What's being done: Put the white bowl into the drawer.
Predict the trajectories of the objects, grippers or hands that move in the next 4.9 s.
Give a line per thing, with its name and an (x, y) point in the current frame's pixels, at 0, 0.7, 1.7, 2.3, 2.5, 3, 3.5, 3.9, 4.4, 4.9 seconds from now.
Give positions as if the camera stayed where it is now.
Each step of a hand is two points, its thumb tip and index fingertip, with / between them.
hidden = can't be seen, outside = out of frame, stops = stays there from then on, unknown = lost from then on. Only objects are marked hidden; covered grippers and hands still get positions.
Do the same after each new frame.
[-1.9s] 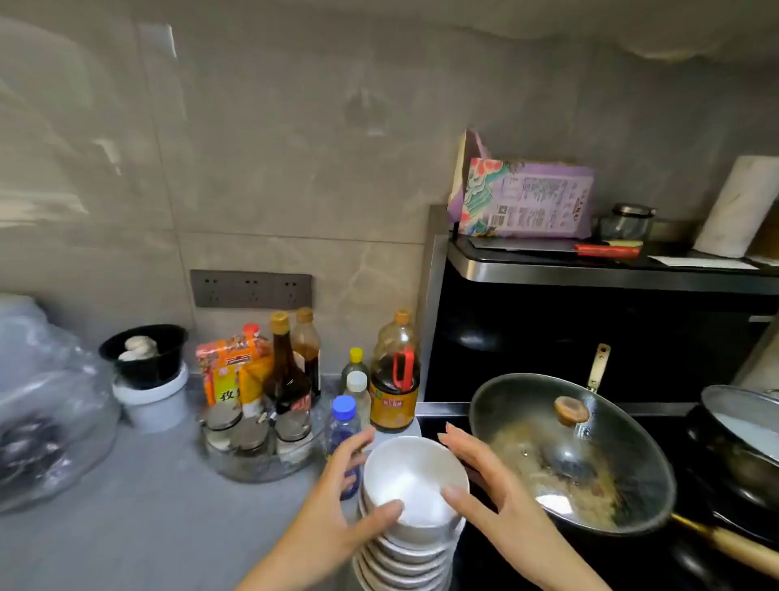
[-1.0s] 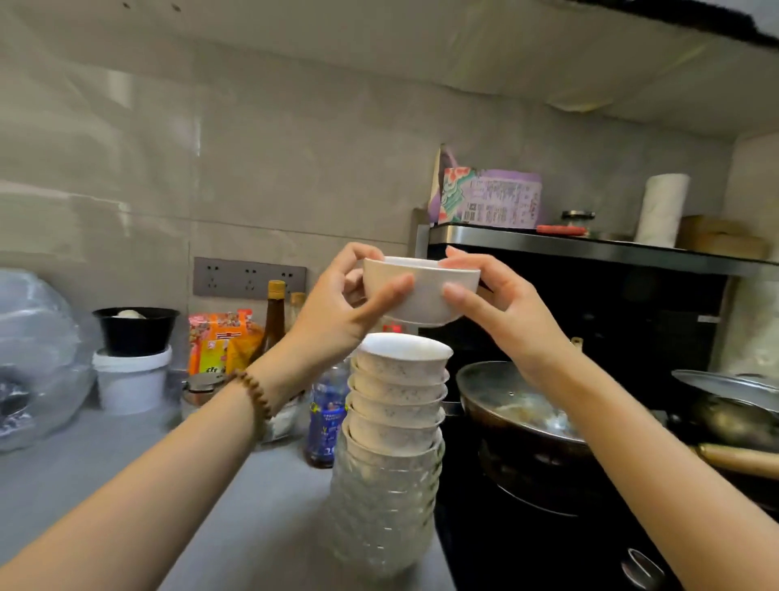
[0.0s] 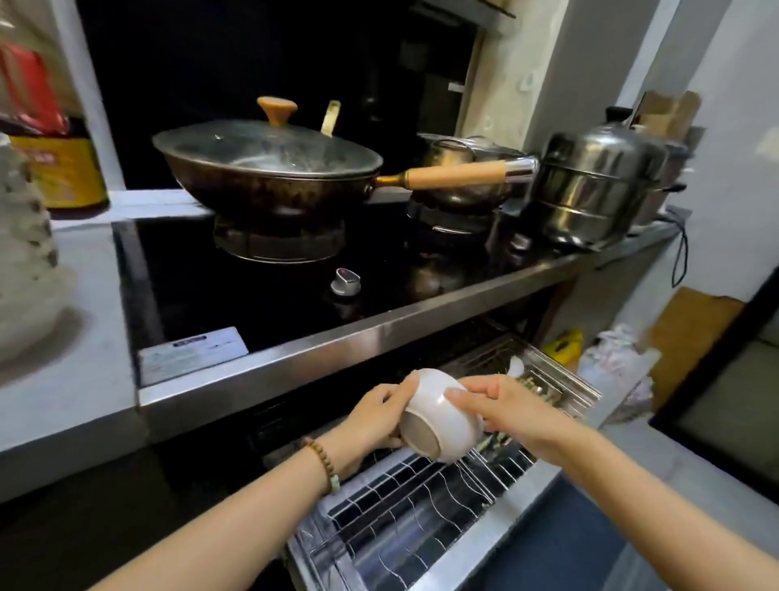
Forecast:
white ceramic bowl: (439, 416) (412, 431) (416, 434) stops
white patterned bowl: outside outside outside outside outside outside outside outside (192, 44) (428, 390)
left hand: (417, 367)/(427, 400) (424, 439)/(404, 415) (413, 439)/(392, 422) (410, 389)/(401, 313) (208, 271)/(224, 131) unknown
right hand: (443, 391)/(429, 399) (411, 408)/(406, 413) (434, 415)/(434, 421) (425, 356)/(427, 309) (292, 256)/(299, 189) outside outside outside (288, 61)/(243, 46) (444, 363)/(431, 374)

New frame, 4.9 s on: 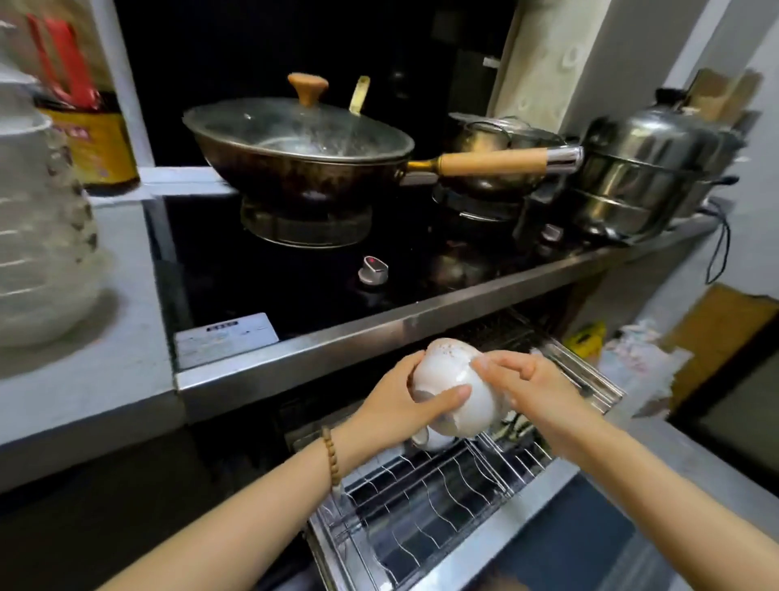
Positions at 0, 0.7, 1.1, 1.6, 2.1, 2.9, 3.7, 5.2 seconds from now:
white patterned bowl: (456, 388) (409, 429) (409, 432) (416, 432) stops
white patterned bowl: outside outside outside outside outside outside outside (375, 126)
left hand: (471, 391)/(451, 359) (428, 456)/(400, 412) (427, 455)/(400, 409) (429, 450)/(406, 415) (426, 445)/(404, 416) (485, 334)/(472, 301) outside (321, 33)/(322, 39)
right hand: (475, 362)/(458, 370) (428, 395)/(419, 408) (426, 406)/(416, 398) (429, 410)/(420, 402) (430, 413)/(422, 404) (502, 292)/(479, 262) outside (421, 20)/(362, 9)

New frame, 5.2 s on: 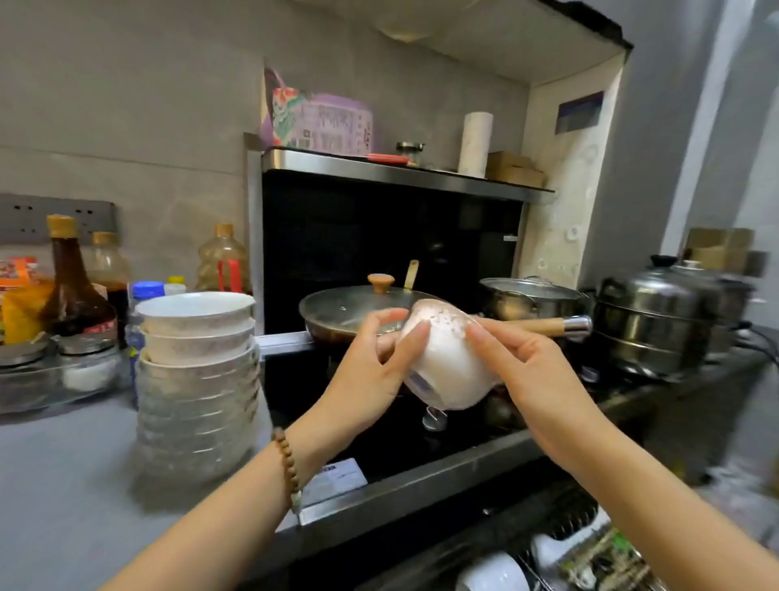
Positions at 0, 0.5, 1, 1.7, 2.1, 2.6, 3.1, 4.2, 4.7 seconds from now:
white patterned bowl: (448, 355) (511, 536) outside outside outside outside outside hidden hidden
left hand: (425, 325)/(416, 307) (528, 545)/(493, 484) outside/(472, 564) outside/(447, 565) outside/(456, 573) outside/(464, 576) outside/(452, 571) (238, 302)/(234, 255) (183, 320)/(186, 302)
right hand: (472, 329)/(443, 317) (529, 500)/(506, 502) (492, 555)/(475, 567) (488, 560)/(483, 565) (486, 576)/(476, 572) (483, 580)/(475, 577) (512, 542)/(501, 547) (293, 317)/(293, 287) (218, 311)/(212, 305)

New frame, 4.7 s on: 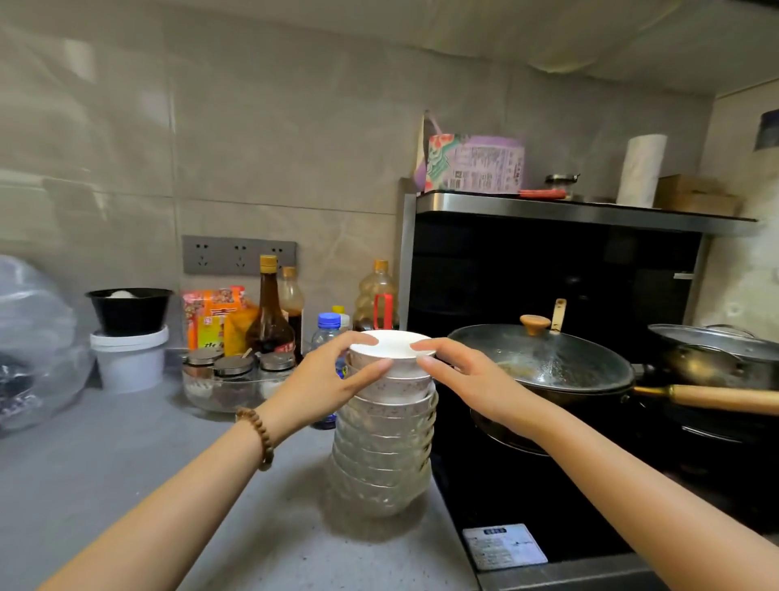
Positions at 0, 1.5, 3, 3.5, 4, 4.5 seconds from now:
white patterned bowl: (391, 352) outside outside outside outside outside
left hand: (391, 361)/(383, 341) outside outside outside outside outside/(732, 501)
right hand: (416, 355)/(405, 347) outside outside outside outside (766, 567)/(709, 502)

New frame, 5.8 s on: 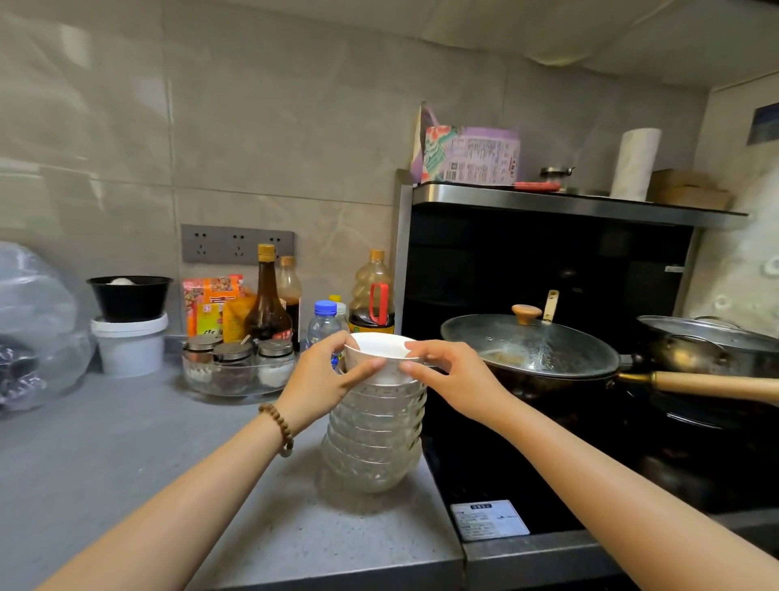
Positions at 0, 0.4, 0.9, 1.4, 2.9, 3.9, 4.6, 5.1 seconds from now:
white patterned bowl: (381, 358) (453, 343) (666, 519) outside outside outside outside outside
left hand: (383, 360)/(365, 360) (450, 335)/(429, 339) (629, 464)/(599, 437) outside outside outside (686, 551)/(654, 452) (406, 400)/(392, 345)
right hand: (400, 365)/(398, 368) (473, 344)/(469, 341) (679, 505)/(662, 510) outside outside outside (685, 536)/(667, 478) (438, 401)/(441, 358)

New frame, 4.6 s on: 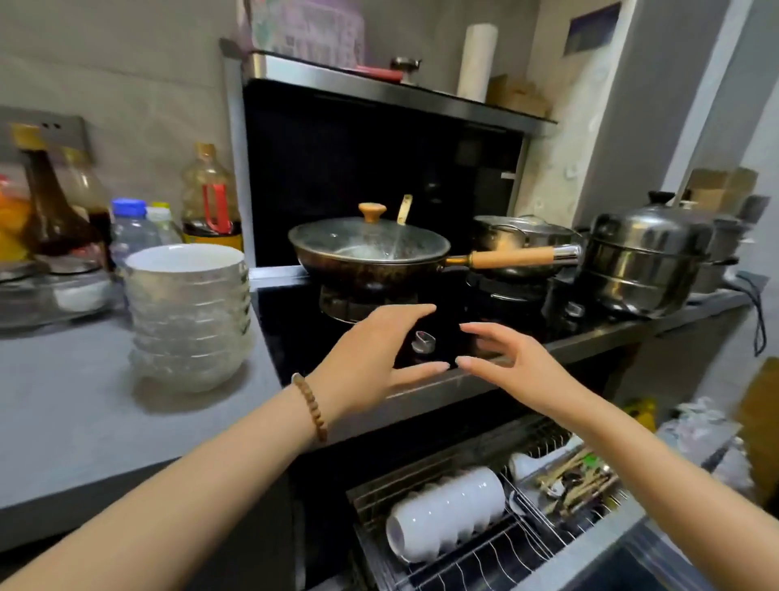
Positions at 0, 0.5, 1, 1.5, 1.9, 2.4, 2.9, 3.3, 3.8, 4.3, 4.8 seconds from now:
white patterned bowl: (185, 268) (185, 268) (192, 267) (186, 257) (240, 239) (432, 368) (444, 488) (413, 510) (397, 535) stops
left hand: (447, 365)/(438, 299) (202, 281)/(190, 228) (165, 270)/(175, 265) (173, 270)/(166, 269) (212, 222)/(207, 233) (414, 341)/(415, 347) (430, 454)/(419, 443) (381, 485)/(393, 491) (397, 568)/(375, 498) stops
right hand: (457, 360)/(453, 323) (244, 280)/(254, 241) (207, 271)/(209, 271) (206, 266)/(211, 271) (257, 229)/(259, 230) (454, 355)/(444, 371) (453, 461)/(446, 480) (422, 478)/(413, 488) (394, 496)/(394, 509) (387, 500)/(391, 512) (393, 513)/(397, 509)

